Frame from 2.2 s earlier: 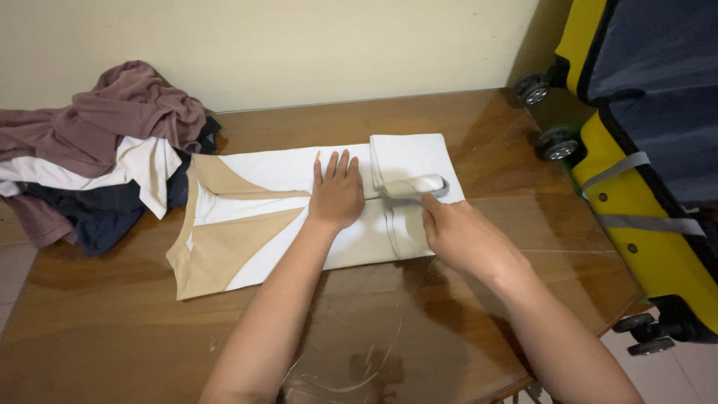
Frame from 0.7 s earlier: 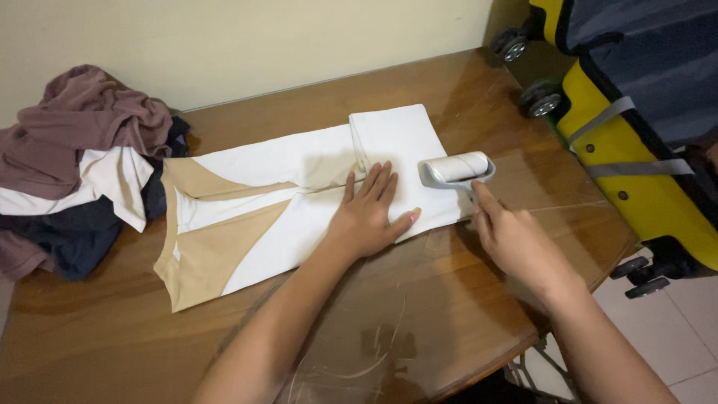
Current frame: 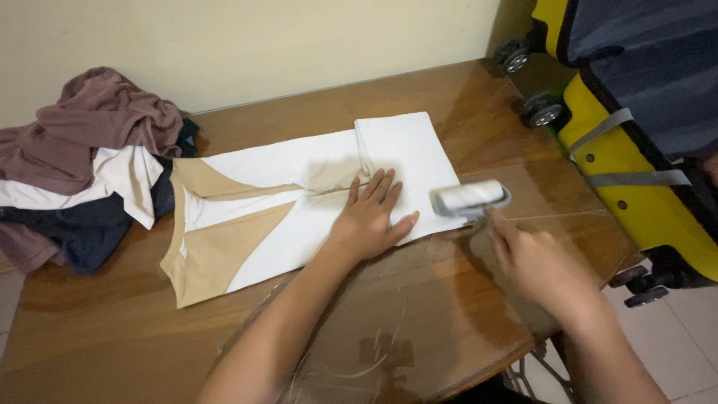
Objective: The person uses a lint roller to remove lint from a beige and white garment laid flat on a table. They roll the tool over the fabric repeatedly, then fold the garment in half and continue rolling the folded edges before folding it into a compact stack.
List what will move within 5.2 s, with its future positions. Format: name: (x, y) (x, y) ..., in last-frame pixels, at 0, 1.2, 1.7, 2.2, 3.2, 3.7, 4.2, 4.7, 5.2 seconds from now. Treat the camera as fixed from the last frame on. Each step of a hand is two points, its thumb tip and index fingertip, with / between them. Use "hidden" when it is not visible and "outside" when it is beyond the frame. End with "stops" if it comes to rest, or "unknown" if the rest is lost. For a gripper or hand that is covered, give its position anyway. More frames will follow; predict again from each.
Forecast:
gray lint roller with white roll: (470, 200) (436, 182) (436, 186) (454, 220) (433, 184) (433, 187) (402, 189) (411, 215) (420, 229)
left hand: (412, 220)/(395, 185) (391, 209)/(384, 182) (390, 209)/(382, 182) (390, 209)/(382, 183) (388, 210)/(382, 184) (376, 201)/(372, 178) (357, 195)/(354, 172) stops
right hand: (497, 238)/(496, 222) (454, 213)/(454, 199) (454, 223)/(452, 197) (480, 254)/(469, 220) (452, 214)/(448, 215) (452, 214)/(448, 197) (418, 217)/(416, 195) (428, 241)/(430, 224) (449, 277)/(447, 246)

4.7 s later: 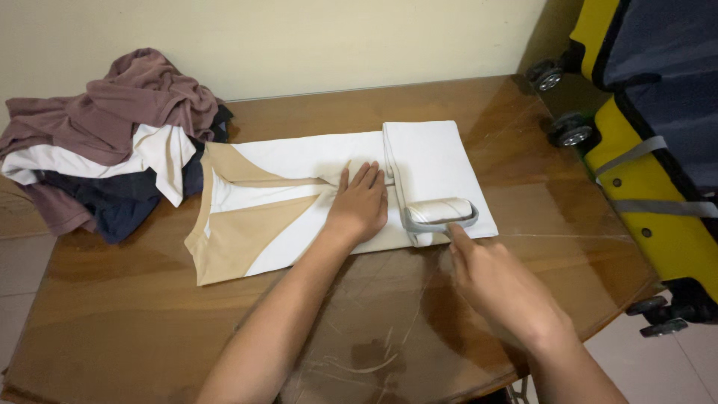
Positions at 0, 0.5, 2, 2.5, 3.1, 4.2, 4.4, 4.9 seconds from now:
gray lint roller with white roll: (441, 214) (446, 229) (473, 140) (499, 112) stops
beige and white shirt: (339, 196) (339, 196) (339, 196) (339, 196) (336, 198) (358, 192) (341, 193) (334, 196)
left hand: (383, 194)/(379, 171) (383, 194)/(380, 172) (387, 193)/(382, 169) (436, 260)/(436, 227) (480, 256)/(461, 234) (482, 225)/(479, 217) (432, 223)/(430, 216) (363, 225)/(345, 198)
right hand: (451, 244)/(453, 228) (469, 281)/(467, 250) (488, 161)/(483, 155) (507, 141)/(510, 121) (459, 135)/(465, 131) (468, 110)/(474, 93) (421, 101)/(419, 79) (352, 134)/(346, 118)

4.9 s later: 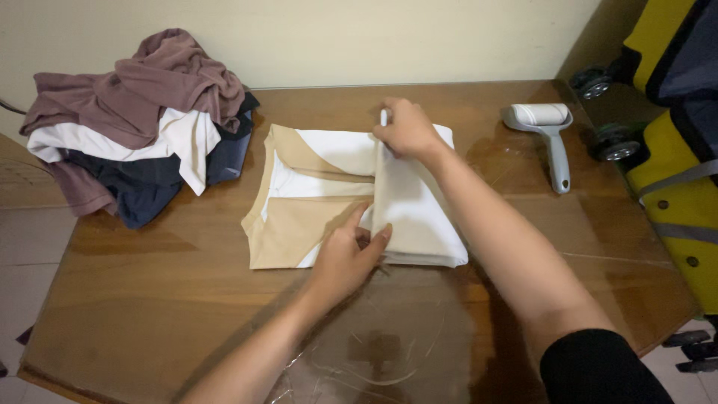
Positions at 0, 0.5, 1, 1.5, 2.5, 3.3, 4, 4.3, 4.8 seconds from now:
gray lint roller with white roll: (540, 118) (540, 118) (540, 118) (540, 118) (540, 118) (534, 112) (468, 121) (469, 129) (474, 134)
beige and white shirt: (357, 196) (355, 195) (350, 198) (354, 196) (356, 196) (380, 191) stops
left hand: (387, 232)/(369, 200) (389, 236)/(376, 203) (389, 245)/(374, 202) (392, 202)/(394, 175) (404, 215)/(391, 171) (459, 236)/(433, 176) (426, 226)/(401, 170) stops
right hand: (379, 132)/(374, 114) (387, 179)/(386, 155) (447, 270)/(441, 244) (430, 166)/(426, 141) (452, 198)/(464, 160) (535, 144)/(555, 133) (477, 138)/(475, 126) (485, 149)/(484, 144) (482, 155)/(481, 147)

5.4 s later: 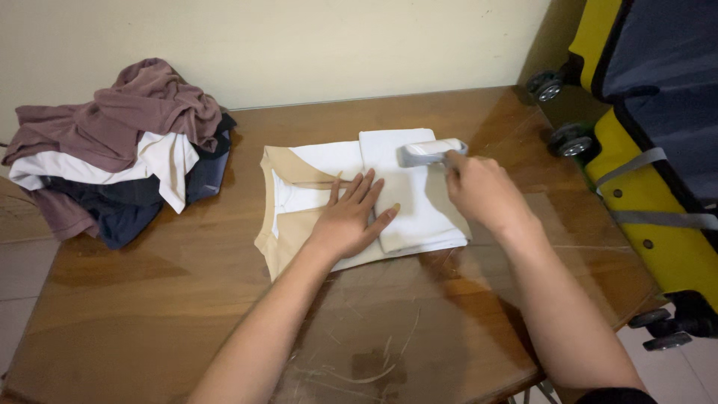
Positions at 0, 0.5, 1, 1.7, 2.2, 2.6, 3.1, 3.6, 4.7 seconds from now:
gray lint roller with white roll: (433, 151) (415, 135) (415, 138) (424, 157) (415, 157) (385, 145) (379, 129) (382, 144) (444, 159)
left hand: (394, 213)/(378, 179) (392, 213)/(378, 180) (392, 212)/(376, 179) (391, 213)/(377, 179) (360, 199)/(352, 174) (348, 196)/(342, 171) (349, 198)/(344, 173) (349, 197)/(344, 173) (389, 216)/(377, 182)
right hand: (450, 171)/(449, 163) (427, 157)/(427, 142) (423, 161)/(427, 146) (436, 179)/(435, 170) (425, 180)/(427, 159) (394, 176)/(396, 152) (389, 153)/(392, 143) (397, 165)/(392, 151) (457, 180)/(455, 162)

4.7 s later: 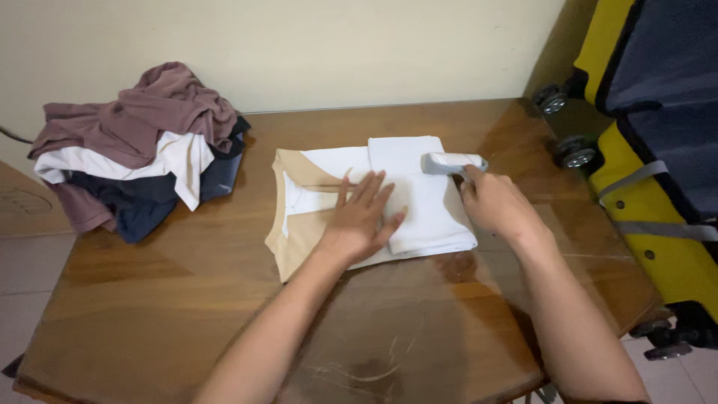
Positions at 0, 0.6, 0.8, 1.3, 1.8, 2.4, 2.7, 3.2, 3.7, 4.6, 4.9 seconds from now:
gray lint roller with white roll: (455, 163) (462, 174) (467, 192) (457, 165) (454, 162) (430, 158) (433, 172) (439, 184) (441, 189) (429, 172) (398, 162)
left hand: (399, 218)/(388, 185) (405, 226)/(397, 191) (405, 226)/(397, 191) (405, 226)/(396, 191) (404, 225)/(396, 190) (393, 214)/(388, 185) (394, 213)/(388, 185) (394, 215)/(388, 186) (395, 215)/(388, 187) (378, 204)/(369, 178) (357, 198)/(350, 175)
right hand: (467, 184)/(465, 167) (487, 199)/(479, 186) (495, 210)/(487, 192) (472, 186)/(467, 170) (471, 189)/(468, 174) (442, 185)/(444, 162) (447, 200)/(445, 177) (453, 212)/(449, 190) (455, 217)/(450, 198) (442, 201)/(440, 181) (406, 198)/(409, 171)

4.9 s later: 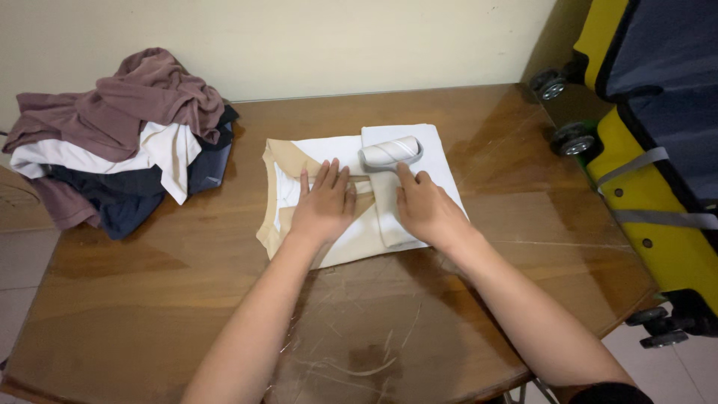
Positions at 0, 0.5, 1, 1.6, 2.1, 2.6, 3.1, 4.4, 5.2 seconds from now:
gray lint roller with white roll: (392, 154) (404, 174) (407, 188) (435, 155) (437, 161) (432, 147) (457, 152) (460, 178) (436, 158)
beige and white shirt: (360, 195) (360, 195) (360, 195) (360, 195) (362, 195) (361, 181) (357, 168) stops
left hand: (350, 190)/(343, 167) (351, 191)/(343, 167) (351, 191)/(344, 167) (392, 218)/(379, 179) (400, 265)/(400, 198) (400, 236)/(404, 200) (397, 222)/(406, 195) (397, 210)/(382, 174) (389, 200)/(382, 176)
right hand: (399, 191)/(403, 163) (416, 207)/(418, 184) (423, 218)/(422, 192) (450, 184)/(454, 157) (439, 205)/(465, 155) (443, 194)/(458, 147) (467, 177)/(474, 158) (485, 196)/(479, 189) (449, 184)/(446, 171)

